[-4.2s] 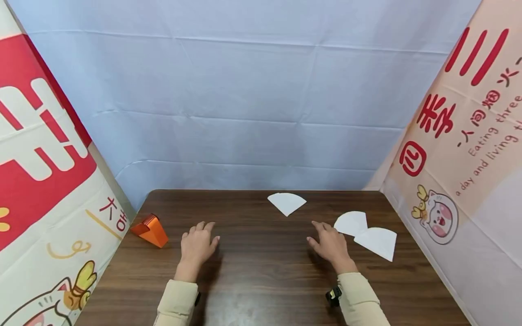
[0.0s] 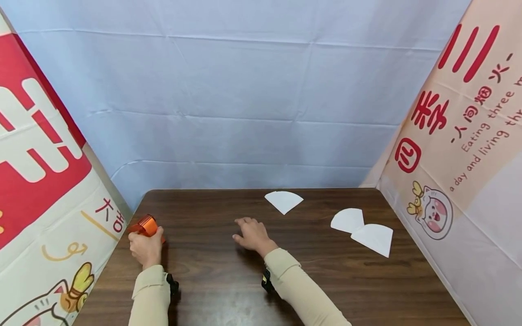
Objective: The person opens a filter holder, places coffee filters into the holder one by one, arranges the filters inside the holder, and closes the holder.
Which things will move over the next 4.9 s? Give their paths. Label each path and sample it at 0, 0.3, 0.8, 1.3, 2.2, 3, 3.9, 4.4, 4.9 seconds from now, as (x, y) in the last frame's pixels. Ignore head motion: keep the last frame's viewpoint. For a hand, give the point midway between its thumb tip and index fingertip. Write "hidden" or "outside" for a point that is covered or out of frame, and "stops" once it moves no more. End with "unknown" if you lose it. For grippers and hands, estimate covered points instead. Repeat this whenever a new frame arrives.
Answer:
orange filter holder with translucent lid: (148, 227) (145, 228) (144, 225) (144, 218) (174, 217) (208, 218) (233, 229) (234, 237) (235, 240)
left hand: (156, 231) (154, 232) (153, 229) (151, 222) (176, 222) (206, 224) (229, 233) (229, 237) (228, 238)
right hand: (240, 227) (238, 225) (236, 221) (233, 218) (250, 224) (269, 222) (286, 229) (290, 234) (289, 240)

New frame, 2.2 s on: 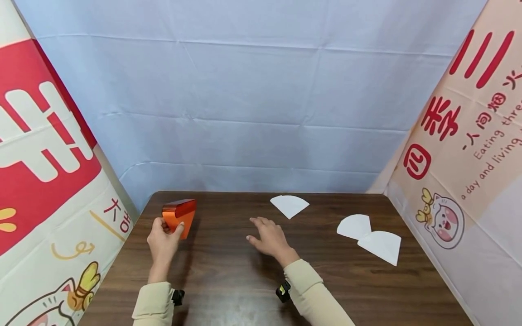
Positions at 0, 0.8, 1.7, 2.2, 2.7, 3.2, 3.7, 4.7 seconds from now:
orange filter holder with translucent lid: (180, 217) (213, 220) (238, 231) (239, 240) stops
left hand: (181, 223) (211, 225) (234, 235) (234, 239) stops
right hand: (255, 227) (274, 225) (291, 233) (296, 238) (294, 244) (292, 244) (281, 240) (256, 236)

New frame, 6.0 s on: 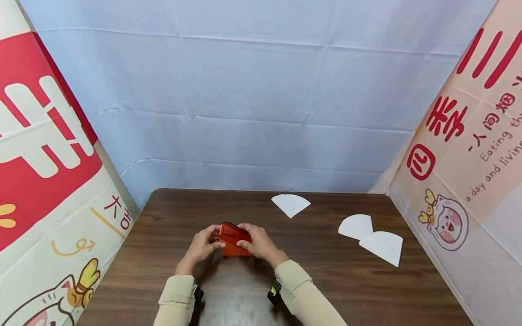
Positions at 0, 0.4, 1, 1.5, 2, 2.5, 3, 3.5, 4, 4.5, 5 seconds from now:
left hand: (231, 237) (231, 237) (231, 237) (230, 233) (225, 224) stops
right hand: (243, 235) (243, 234) (249, 232) (252, 232) (255, 230) (260, 230) (268, 233) (277, 236) (282, 239) (283, 239) (290, 236)

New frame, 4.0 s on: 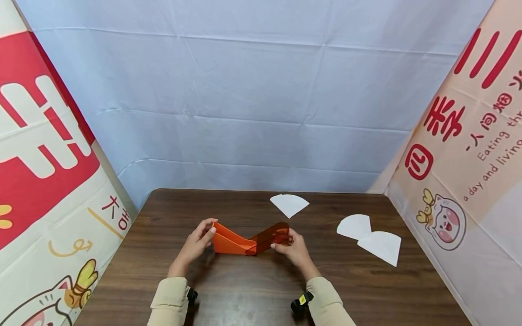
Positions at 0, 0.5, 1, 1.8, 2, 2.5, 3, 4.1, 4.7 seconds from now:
right hand: (280, 239) (282, 239) (289, 236) (303, 227) (304, 223) (305, 217) (304, 213) (302, 218) (304, 213)

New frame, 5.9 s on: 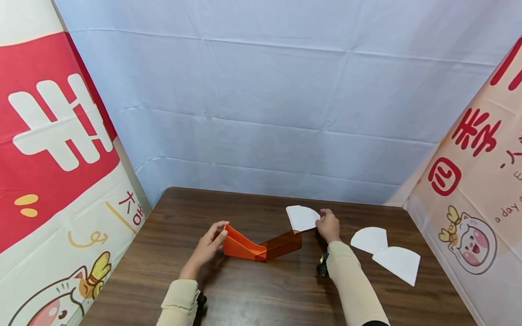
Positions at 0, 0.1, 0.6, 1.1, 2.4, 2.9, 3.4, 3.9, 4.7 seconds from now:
white paper coffee filter: (301, 217) (304, 217) (302, 214) (300, 211) (298, 206) (296, 207) (290, 206) (282, 207) (267, 206)
right hand: (325, 216) (327, 217) (324, 218) (322, 214) (321, 216) (319, 217) (315, 216) (307, 217) (294, 217)

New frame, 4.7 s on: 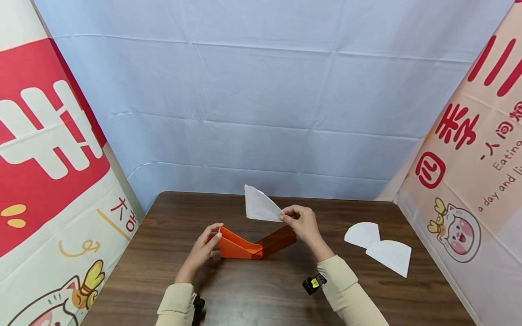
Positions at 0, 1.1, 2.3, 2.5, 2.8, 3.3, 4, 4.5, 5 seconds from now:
white paper coffee filter: (260, 206) (244, 223) (240, 226) (238, 228) (238, 230) (237, 233) (235, 236) stops
right hand: (287, 216) (273, 223) (267, 230) (265, 231) (262, 231) (260, 236) (258, 242) stops

